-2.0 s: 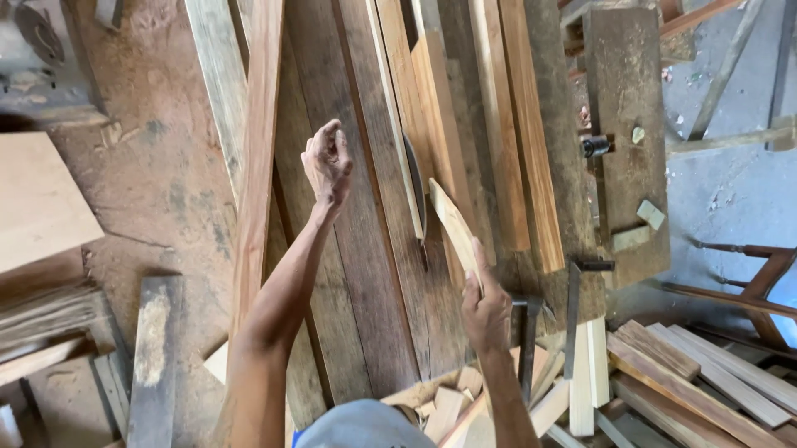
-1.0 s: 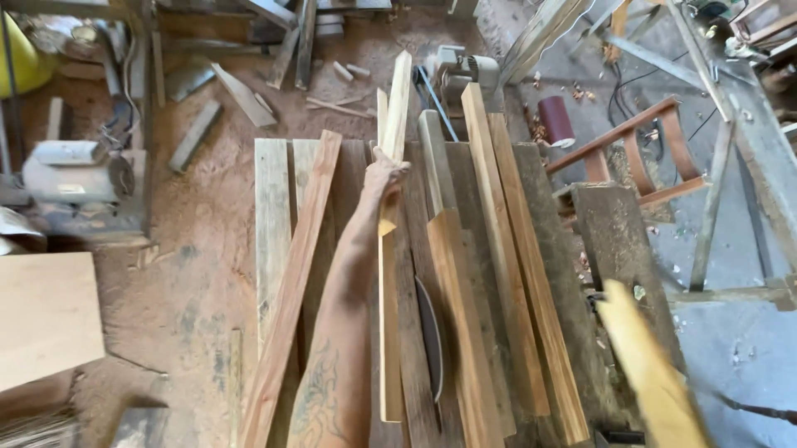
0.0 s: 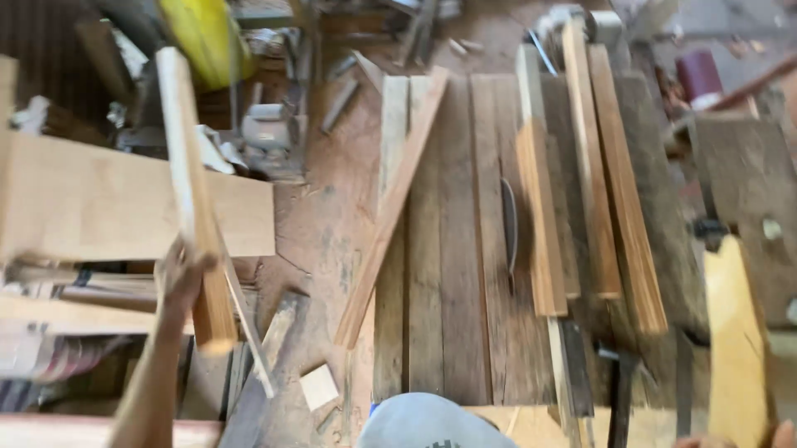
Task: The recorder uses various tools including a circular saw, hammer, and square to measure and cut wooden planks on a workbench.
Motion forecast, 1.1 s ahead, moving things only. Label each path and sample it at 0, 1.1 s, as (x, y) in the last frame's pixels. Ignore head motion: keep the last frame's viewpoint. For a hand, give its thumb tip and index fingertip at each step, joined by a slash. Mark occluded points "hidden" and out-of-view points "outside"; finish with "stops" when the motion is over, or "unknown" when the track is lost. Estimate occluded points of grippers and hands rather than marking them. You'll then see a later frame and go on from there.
curved wooden push stick: (735, 342) (454, 348)
pale wooden plank: (193, 205) (419, 188)
thin wooden offcut strip: (244, 305) (347, 240)
left hand: (218, 260)/(204, 241) (392, 300)/(367, 283)
right hand: (688, 420)/(716, 397) (459, 404)/(469, 368)

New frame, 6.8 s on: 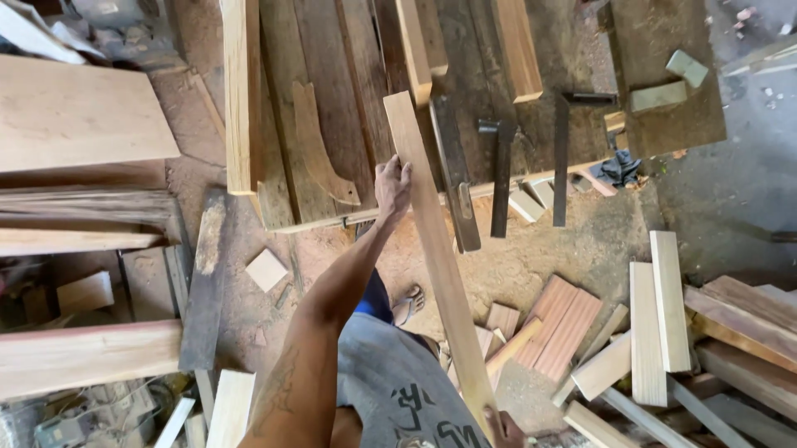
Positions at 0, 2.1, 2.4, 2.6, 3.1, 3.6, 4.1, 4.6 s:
long tan wooden plank: (442, 268) (432, 215) (433, 213) (431, 208) (430, 204) (428, 200) (429, 201) (425, 190)
left hand: (409, 164)/(397, 155) (412, 138)/(401, 133) (411, 133)/(400, 128) (410, 127)/(399, 121) (405, 119)/(397, 116) (411, 147)/(399, 142) (411, 167)/(401, 162) (408, 155)/(397, 151)

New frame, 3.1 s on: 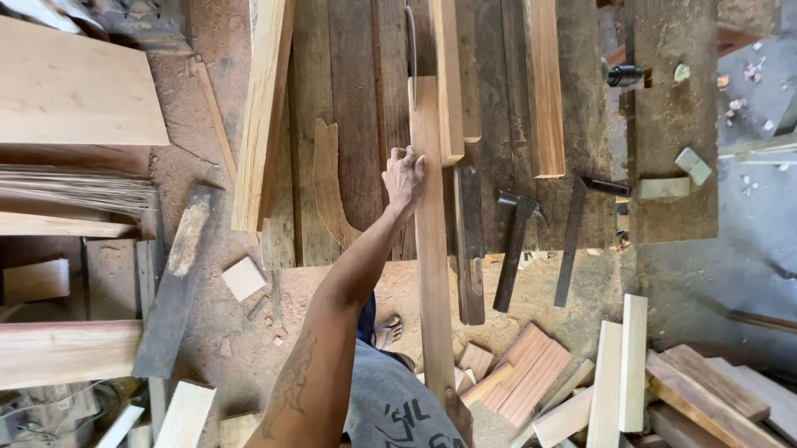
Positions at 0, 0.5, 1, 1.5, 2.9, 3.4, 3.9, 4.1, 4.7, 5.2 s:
long tan wooden plank: (432, 243) (431, 240) (432, 241) (430, 230) (431, 199) (425, 208) (420, 215) (428, 215) (432, 191) (429, 178)
left hand: (422, 157)/(413, 151) (424, 187)/(412, 178) (421, 208)/(411, 198) (421, 196)/(409, 187) (419, 146)/(409, 138) (421, 132)/(416, 129) (416, 205)/(406, 192) (422, 198)/(413, 189) (421, 172)/(413, 170) (419, 159)/(408, 153)
right hand: (451, 386)/(446, 391) (449, 374)/(437, 383) (451, 369)/(441, 374) (451, 357)/(441, 363) (452, 325)/(453, 327) unknown

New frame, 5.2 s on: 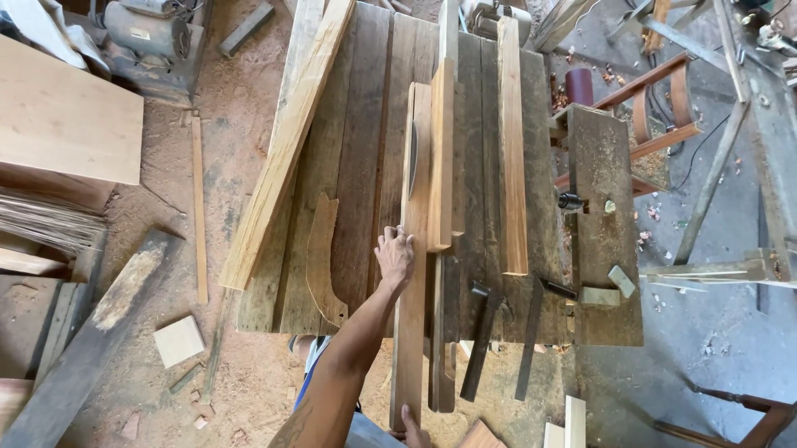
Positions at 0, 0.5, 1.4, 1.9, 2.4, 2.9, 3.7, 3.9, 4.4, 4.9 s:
long tan wooden plank: (412, 255) (414, 248) (416, 237) (416, 222) (417, 220) (423, 188) (427, 189) (424, 165) (432, 158) (424, 167)
left hand: (412, 236)/(402, 230) (411, 244)/(400, 238) (411, 269)/(402, 263) (412, 257)/(404, 249) (411, 252)/(403, 249) (415, 264)/(405, 255) (415, 252)/(406, 242) (409, 260)/(401, 251) (414, 246)/(410, 242) (398, 303)/(408, 266)
right hand: (406, 403)/(406, 413) (409, 407)/(395, 434) (408, 385)/(397, 410) (407, 369)/(395, 395) (407, 359)/(402, 386) (411, 335)/(403, 358) (412, 317)/(401, 337) (411, 303)/(400, 322) (412, 286)/(402, 311) (413, 293)/(399, 306)

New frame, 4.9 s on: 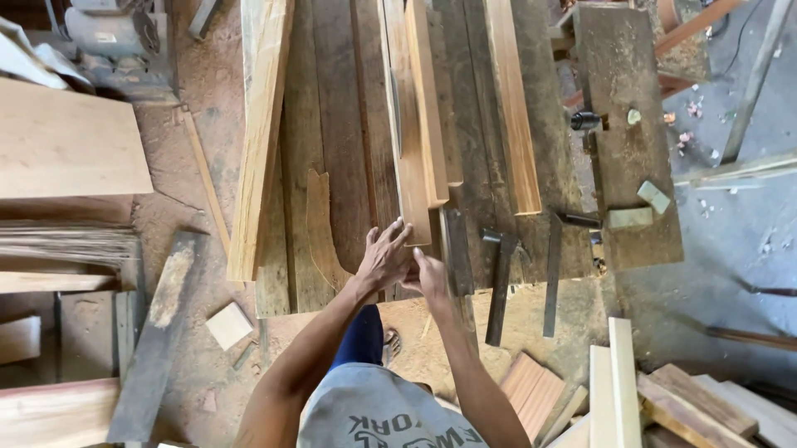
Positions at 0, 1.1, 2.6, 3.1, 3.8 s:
curved wooden push stick: (320, 233) (445, 311) (417, 212) (414, 193) (407, 140)
long tan wooden plank: (406, 112) (406, 99) (390, 54) (391, 53) (388, 34)
left hand: (406, 261)/(410, 222) (395, 223)/(407, 205) (352, 231)/(354, 224) (342, 214)/(342, 206) (348, 152)/(349, 147)
right hand: (419, 248)/(408, 263) (453, 352)/(468, 318) (421, 250)/(435, 220) (421, 235)/(434, 206) (420, 185)/(431, 152)

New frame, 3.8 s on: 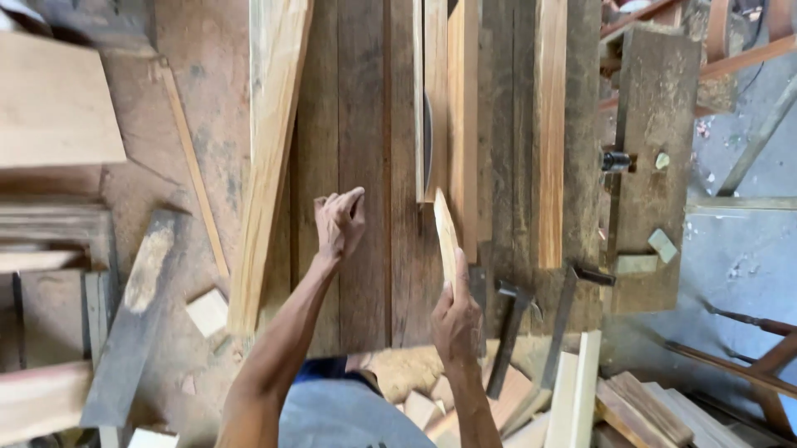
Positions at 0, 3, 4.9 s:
curved wooden push stick: (447, 239) (389, 300) (518, 245)
long tan wooden plank: (437, 81) (267, 63) (323, 76)
orange-brown wooden plank: (550, 124) (550, 124) (598, 121)
left hand: (362, 189)/(362, 182) (262, 161)/(245, 157) (269, 268)/(252, 243)
right hand: (449, 271)/(468, 238) (405, 361)/(409, 336) (567, 249)/(585, 245)

